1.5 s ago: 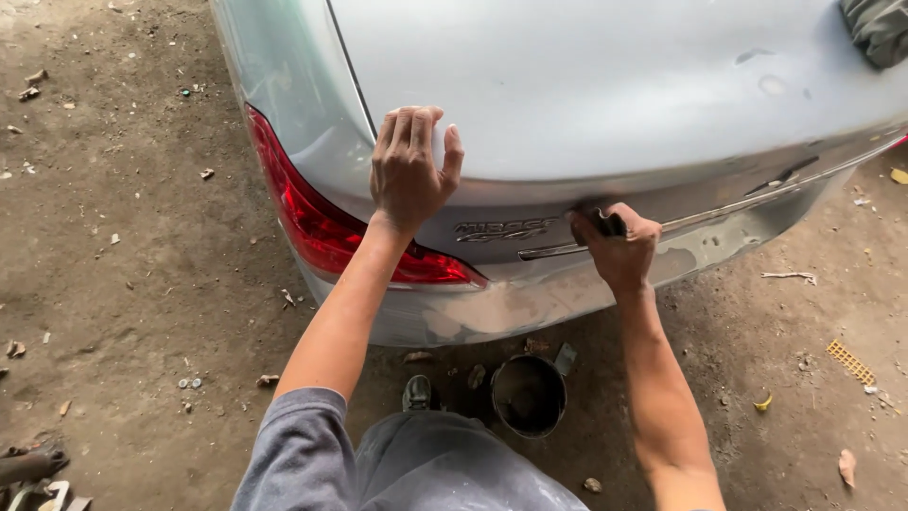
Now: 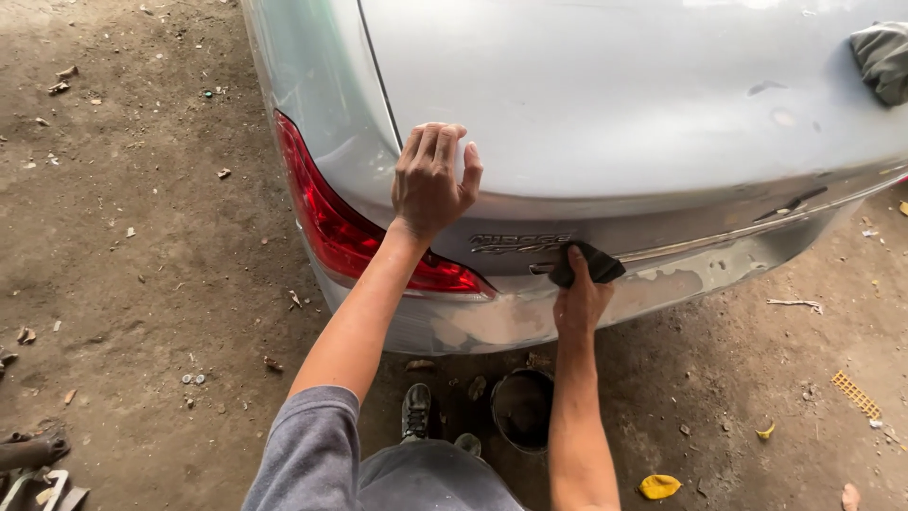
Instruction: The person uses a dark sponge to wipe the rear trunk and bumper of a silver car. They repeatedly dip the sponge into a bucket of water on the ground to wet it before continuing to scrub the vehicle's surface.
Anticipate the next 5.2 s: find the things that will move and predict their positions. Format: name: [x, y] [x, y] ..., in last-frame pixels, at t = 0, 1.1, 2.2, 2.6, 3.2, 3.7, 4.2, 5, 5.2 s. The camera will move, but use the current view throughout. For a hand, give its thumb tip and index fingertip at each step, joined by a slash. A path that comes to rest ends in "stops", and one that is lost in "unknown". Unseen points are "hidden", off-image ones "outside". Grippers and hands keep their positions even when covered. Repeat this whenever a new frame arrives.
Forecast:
dark sponge (thin sanding pad): [589, 265] [596, 254] [587, 289] [580, 269] [581, 253] [529, 189] [524, 196] [501, 179] [508, 176]
left hand: [467, 145]/[460, 134] [467, 144]/[458, 135] [591, 280]/[586, 265] [572, 250]/[565, 239] [565, 240]/[559, 238] [518, 179]/[503, 180] [509, 182]/[499, 176] [511, 169]/[495, 165] [519, 164]/[500, 167]
right hand: [577, 252]/[583, 250] [592, 236]/[599, 237] [594, 285]/[587, 277] [601, 284]/[588, 248] [589, 239]/[576, 232] [641, 69]/[636, 63] [644, 70]/[642, 58] [649, 69]/[644, 57] [650, 65]/[644, 57]

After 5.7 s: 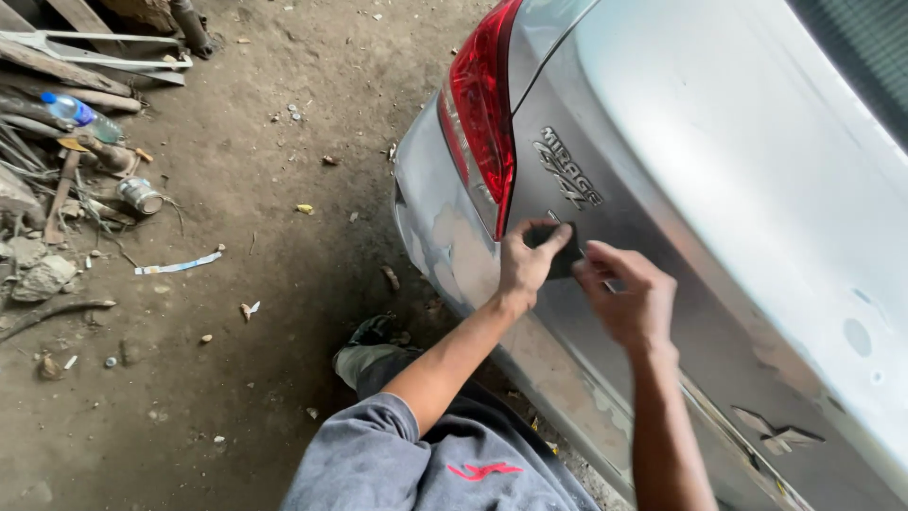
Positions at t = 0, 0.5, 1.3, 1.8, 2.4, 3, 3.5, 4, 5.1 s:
dark sponge (thin sanding pad): [556, 248] [526, 261] [534, 241] [535, 185] [534, 177] [534, 175] [564, 199] [558, 222] [548, 193]
left hand: [565, 229]/[557, 227] [539, 247]/[544, 237] [544, 223]/[542, 219] [541, 169]/[538, 167] [543, 162]/[540, 161] [545, 173]/[544, 174] [561, 186]/[560, 188] [564, 215]/[560, 211] [549, 204]/[559, 196]
right hand: [587, 263]/[593, 244] [541, 263]/[552, 236] [580, 253]/[597, 230] [658, 196]/[670, 197] [661, 199]/[673, 198] [659, 202]/[675, 198] [660, 204]/[676, 198] [659, 204]/[678, 200] [668, 208]/[681, 209]

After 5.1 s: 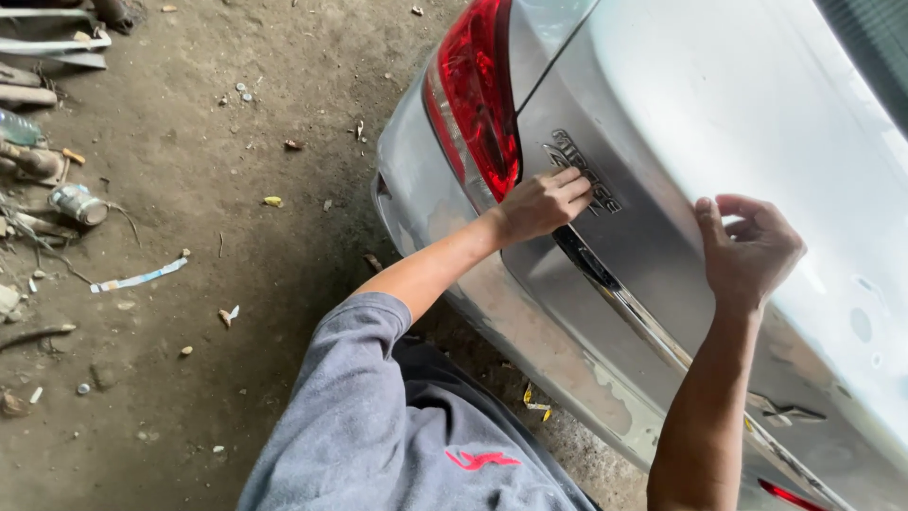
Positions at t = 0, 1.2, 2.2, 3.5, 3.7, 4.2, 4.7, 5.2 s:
dark sponge (thin sanding pad): [570, 189] [550, 176] [558, 187] [535, 138] [539, 153] [541, 150] [571, 188] [565, 151]
left hand: [572, 201]/[583, 192] [544, 187]/[547, 187] [570, 179]/[567, 178] [544, 131]/[540, 129] [551, 151]/[551, 144] [550, 139]/[543, 139] [580, 179]/[574, 176] [575, 143]/[570, 147]
right hand: [705, 204]/[718, 205] [712, 204]/[720, 205] [700, 199]/[712, 204] [704, 206]/[715, 214] [708, 206]/[717, 213] [709, 213]/[718, 218] [714, 213]/[726, 214] [699, 307]/[702, 305]

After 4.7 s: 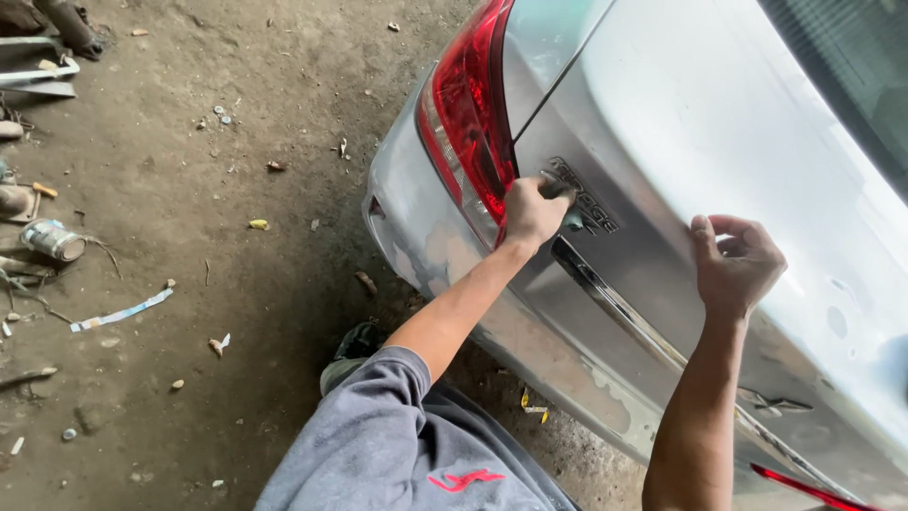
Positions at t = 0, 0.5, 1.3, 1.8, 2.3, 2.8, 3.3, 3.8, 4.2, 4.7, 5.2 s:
dark sponge (thin sanding pad): [562, 202] [554, 166] [581, 510] outside outside [387, 397] [400, 378] [551, 452] outside outside outside
left hand: [571, 192]/[564, 190] [564, 158]/[559, 162] outside/[582, 499] outside outside [358, 416]/[347, 410] [389, 443]/[391, 439] [420, 463]/[414, 458] [548, 472]/[532, 459] [837, 434]/[849, 416] outside
right hand: [702, 220]/[713, 221] [695, 313]/[698, 311] outside/[593, 500] outside outside [391, 394]/[387, 386] [392, 379]/[405, 369] [552, 459]/[557, 434] outside outside outside

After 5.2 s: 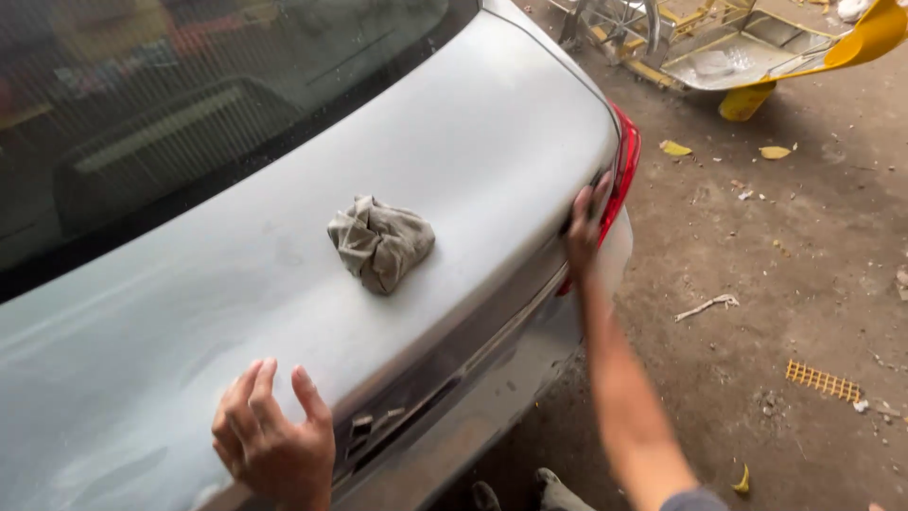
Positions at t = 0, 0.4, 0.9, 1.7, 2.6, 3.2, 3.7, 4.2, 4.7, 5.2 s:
dark sponge (thin sanding pad): [585, 206] [584, 172] [405, 392] outside outside outside outside outside outside outside
left hand: [295, 369]/[267, 364] [254, 363]/[218, 368] [377, 436]/[378, 381] outside outside outside outside outside outside outside
right hand: [604, 196]/[626, 172] [576, 206]/[571, 198] [391, 359]/[393, 364] [21, 480]/[15, 471] [91, 473]/[77, 464] [79, 476]/[64, 467] [50, 493]/[29, 488] outside outside outside

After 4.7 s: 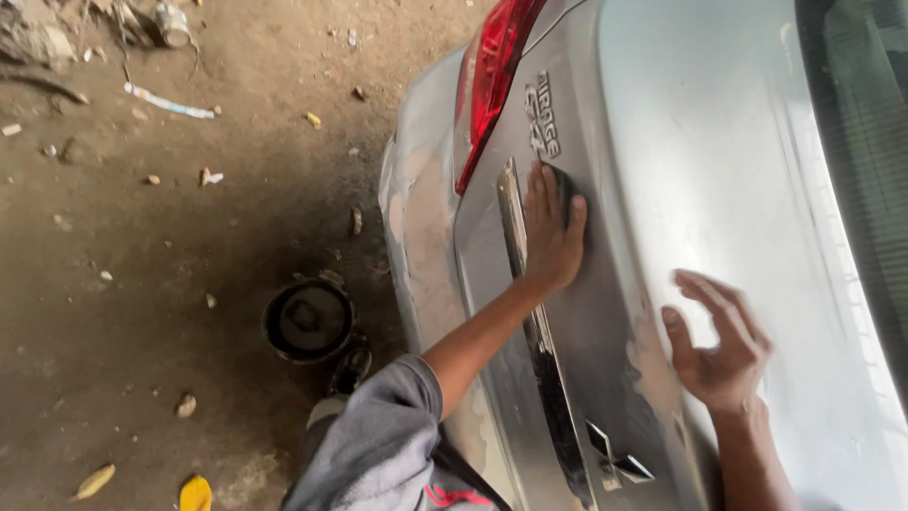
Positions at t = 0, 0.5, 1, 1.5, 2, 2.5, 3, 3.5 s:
dark sponge (thin sanding pad): [559, 194] [599, 328] [619, 409] [596, 355] [547, 191] [531, 167] [431, 195] [462, 171]
left hand: [583, 201]/[543, 165] [611, 302]/[565, 256] [643, 417]/[598, 357] [616, 363]/[586, 312] [567, 220]/[537, 195] [542, 154]/[517, 129] [441, 184]/[439, 149] [481, 170]/[479, 138]
right hand: [672, 302]/[687, 278] [680, 333]/[701, 286] [691, 338]/[712, 289] [694, 328]/[709, 283] [706, 319]/[702, 281] [719, 342]/[730, 300] unknown

